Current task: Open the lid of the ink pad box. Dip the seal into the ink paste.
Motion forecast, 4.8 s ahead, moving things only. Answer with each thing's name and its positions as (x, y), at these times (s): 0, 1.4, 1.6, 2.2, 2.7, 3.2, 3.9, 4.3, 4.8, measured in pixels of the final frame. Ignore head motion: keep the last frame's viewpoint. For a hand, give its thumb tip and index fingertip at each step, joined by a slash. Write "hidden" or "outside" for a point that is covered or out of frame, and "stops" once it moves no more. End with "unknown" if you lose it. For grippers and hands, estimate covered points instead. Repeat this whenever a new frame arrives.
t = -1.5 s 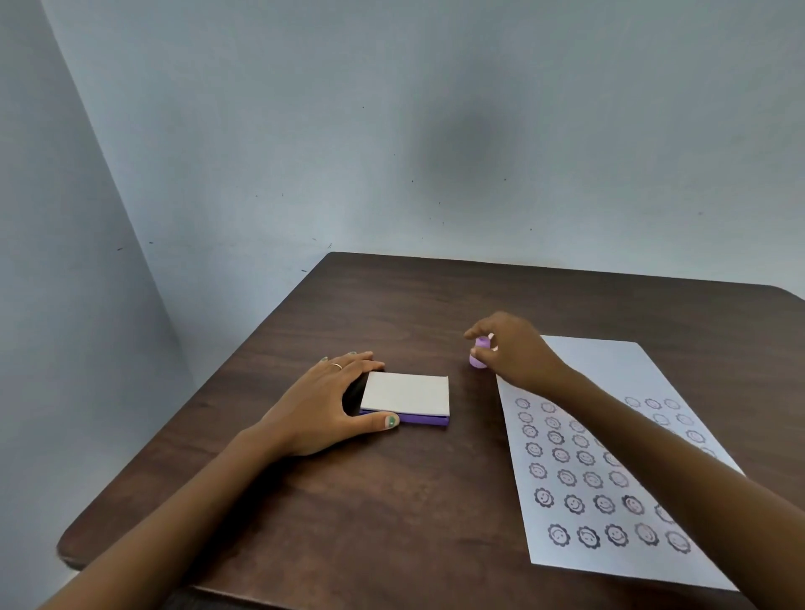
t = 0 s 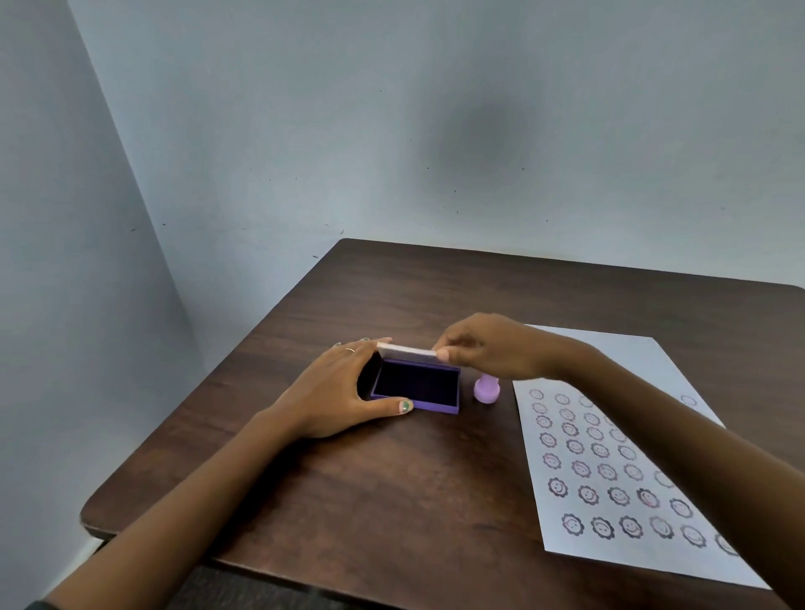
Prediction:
purple ink pad box with white hinged lid: (416, 384) (418, 381) (418, 380) (400, 374) stops
small lilac seal stamp: (488, 384) (488, 384) (490, 375) (526, 339) (546, 325) (546, 322) (558, 315) (551, 322) (481, 338)
round lilac seal cap with yellow smiley: (487, 395) (487, 395) (487, 393) (512, 349) (531, 324) (529, 324) (500, 364) (493, 373) (493, 373)
left hand: (413, 402)/(400, 342) (414, 398)/(385, 321) (413, 397)/(384, 322) (495, 356)/(488, 314) (539, 336)/(531, 306) (533, 333)/(525, 302) (515, 358)/(511, 340) (485, 324)/(483, 315) (383, 356)/(388, 321)
right hand: (436, 350)/(434, 359) (452, 315)/(455, 332) (461, 370)/(465, 360) (518, 337)/(515, 330) (550, 324)/(534, 312) (547, 325)/(539, 306) (558, 314)/(562, 296) (551, 315)/(554, 298) (480, 339)/(484, 318)

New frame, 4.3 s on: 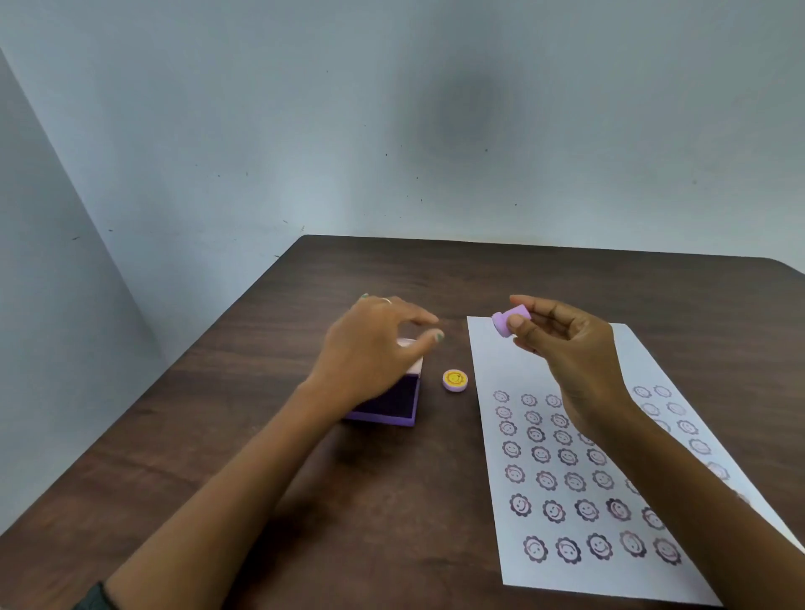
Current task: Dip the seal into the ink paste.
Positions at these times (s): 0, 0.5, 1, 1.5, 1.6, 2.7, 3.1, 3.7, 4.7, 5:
purple ink pad box with white hinged lid: (392, 396) (392, 396) (381, 401) (378, 407) (378, 407) (371, 405) (366, 403) (363, 404) (357, 399) (367, 399)
small lilac seal stamp: (511, 319) (438, 342) (345, 379) (341, 387) (340, 387) (340, 388) (336, 391) (337, 388) (338, 392) (341, 377)
left hand: (440, 325)/(439, 314) (328, 369)/(338, 327) (334, 412)/(348, 333) (334, 413)/(347, 334) stops
right hand: (508, 313)/(514, 292) (433, 343)/(437, 319) (339, 374)/(334, 352) (338, 384)/(328, 365) (337, 384)/(327, 366) (340, 376)/(331, 360) (338, 382)/(327, 371) (340, 378)/(328, 365) (338, 379)/(331, 376) (340, 368)/(334, 353)

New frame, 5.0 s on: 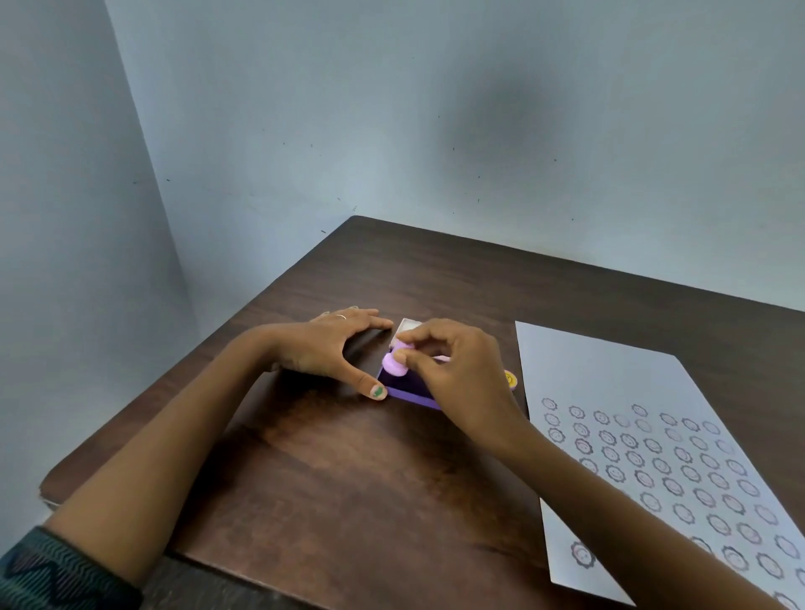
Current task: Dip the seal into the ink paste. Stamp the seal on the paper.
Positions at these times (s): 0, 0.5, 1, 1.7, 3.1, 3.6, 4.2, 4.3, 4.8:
small lilac seal stamp: (398, 358) (510, 312) (670, 336) (643, 391) (631, 410) stops
left hand: (385, 397)/(398, 323) (402, 320)/(397, 293) (619, 403)/(587, 323) (647, 474)/(607, 369) (655, 476)/(608, 373) (657, 480)/(605, 375) (647, 483)/(601, 378) stops
right hand: (402, 349)/(397, 334) (528, 318)/(510, 307) (694, 337)/(681, 322) (646, 387)/(638, 364) (632, 402)/(623, 380) (628, 407)/(619, 387) (622, 410)/(616, 392) stops

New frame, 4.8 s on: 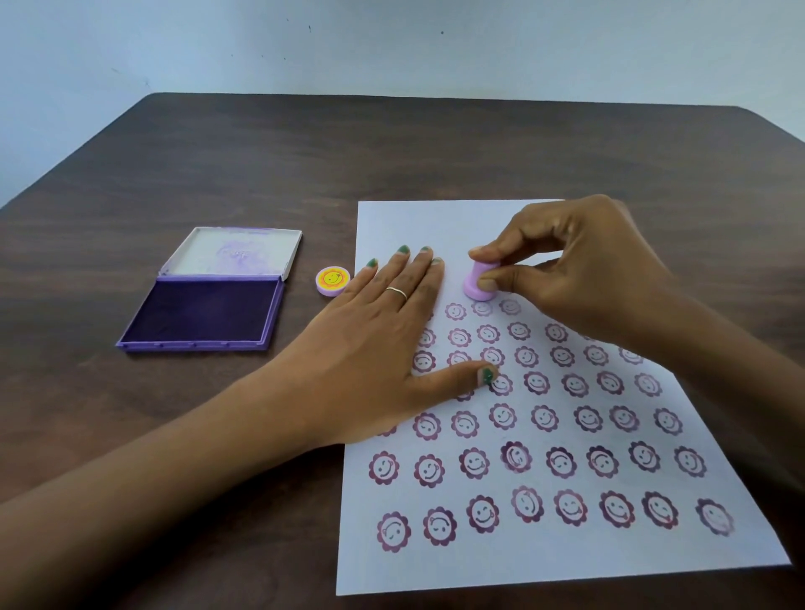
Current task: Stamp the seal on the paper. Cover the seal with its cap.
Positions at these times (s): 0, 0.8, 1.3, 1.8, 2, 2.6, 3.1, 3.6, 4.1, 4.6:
small lilac seal stamp: (482, 280) (481, 283) (520, 217) (537, 200) (534, 200) (479, 215) (468, 223) (468, 232) (560, 170) (577, 166)
round lilac seal cap with yellow smiley: (332, 279) (332, 279) (332, 279) (332, 279) (327, 284) (434, 236) (445, 240) (445, 246) (536, 177) (553, 176)
white paper sheet with smiley stamp prints: (509, 331) (509, 331) (509, 331) (509, 331) (509, 331) (509, 331) (509, 331) (509, 331) (511, 332) (566, 340)
left hand: (494, 370)/(451, 244) (487, 374)/(449, 249) (483, 331)/(456, 218) (366, 297)/(368, 261) (350, 283)/(356, 268) (448, 230)/(447, 223) (443, 237)/(443, 222) (442, 247)/(436, 225) (409, 453)/(431, 267) (474, 447)/(487, 272)
right hand: (473, 277)/(466, 255) (475, 279)/(467, 253) (541, 206)/(533, 186) (561, 189)/(555, 170) (556, 190)/(553, 172) (515, 216)/(495, 194) (502, 225)/(489, 195) (492, 239)/(481, 213) (582, 159)/(581, 138) (593, 154)/(600, 136)

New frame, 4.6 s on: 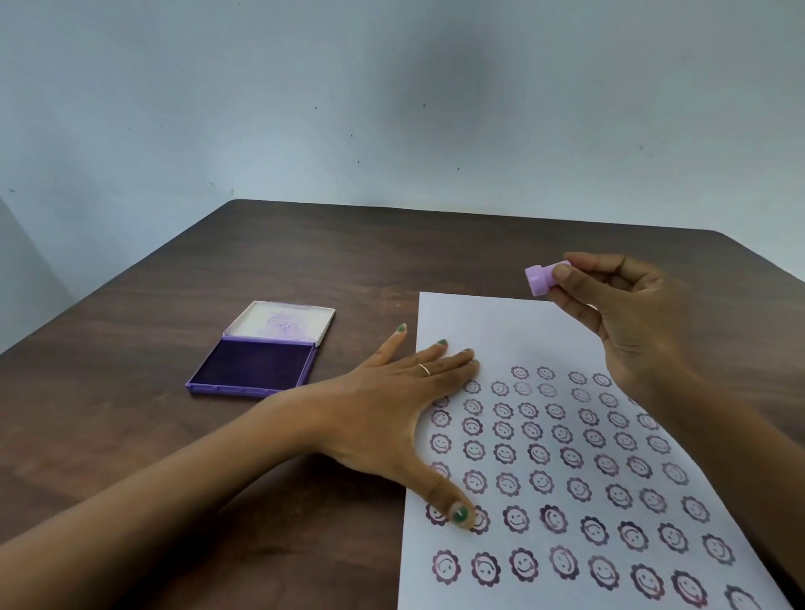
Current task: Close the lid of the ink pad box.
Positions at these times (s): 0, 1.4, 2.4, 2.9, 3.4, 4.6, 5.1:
purple ink pad box with white hinged lid: (254, 363) (244, 367) (272, 362) (257, 366) (244, 359) (264, 363) (319, 305)
small lilac seal stamp: (551, 275) (381, 335) (381, 335) (381, 335) (381, 335) (381, 335) (394, 296)
round lilac seal cap with yellow smiley: (536, 280) (379, 352) (379, 352) (379, 352) (379, 352) (376, 352) (390, 312)
left hand: (466, 500)/(485, 351) (246, 399)/(255, 302) (239, 388)/(233, 301) (240, 386)/(243, 328) (243, 388)/(250, 319) (289, 452)/(286, 342) (344, 374)/(334, 293)
right hand: (562, 268)/(568, 255) (339, 283)/(352, 276) (288, 283)/(293, 292) (237, 327)/(241, 327) (240, 380)/(240, 367) (369, 336)/(373, 302) (385, 304)/(387, 285)

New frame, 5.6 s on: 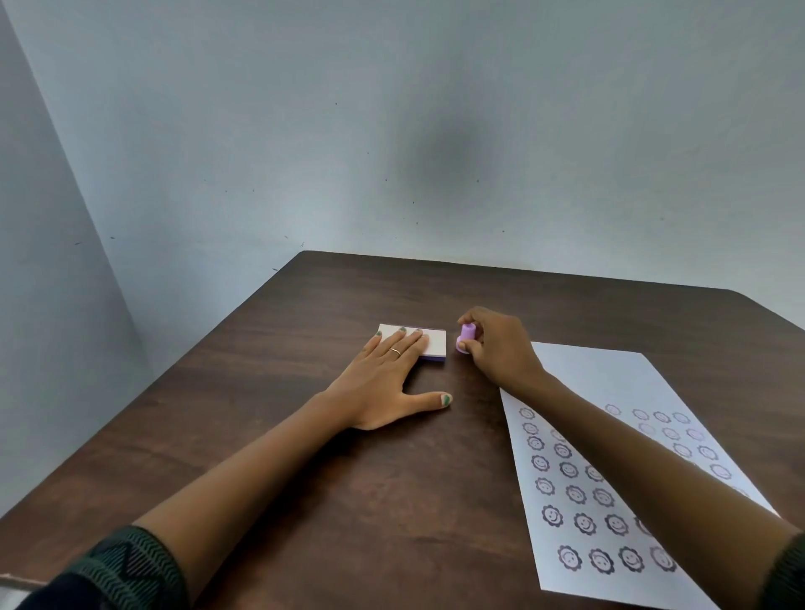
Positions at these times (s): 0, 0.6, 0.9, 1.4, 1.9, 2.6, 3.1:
white paper sheet with smiley stamp prints: (613, 441) (607, 446) (590, 420) (585, 414) stops
left hand: (447, 397)/(429, 332) (450, 394)/(430, 330) (452, 392)/(433, 330) (453, 393)/(432, 332) (448, 392)/(434, 328) (452, 383)/(430, 331) (455, 372)/(430, 321)
right hand: (460, 337)/(460, 324) (510, 386)/(528, 351) (498, 370)/(517, 336) (493, 366)/(514, 334) (501, 363)/(511, 334) (502, 369)/(515, 336) (490, 394)/(521, 351)

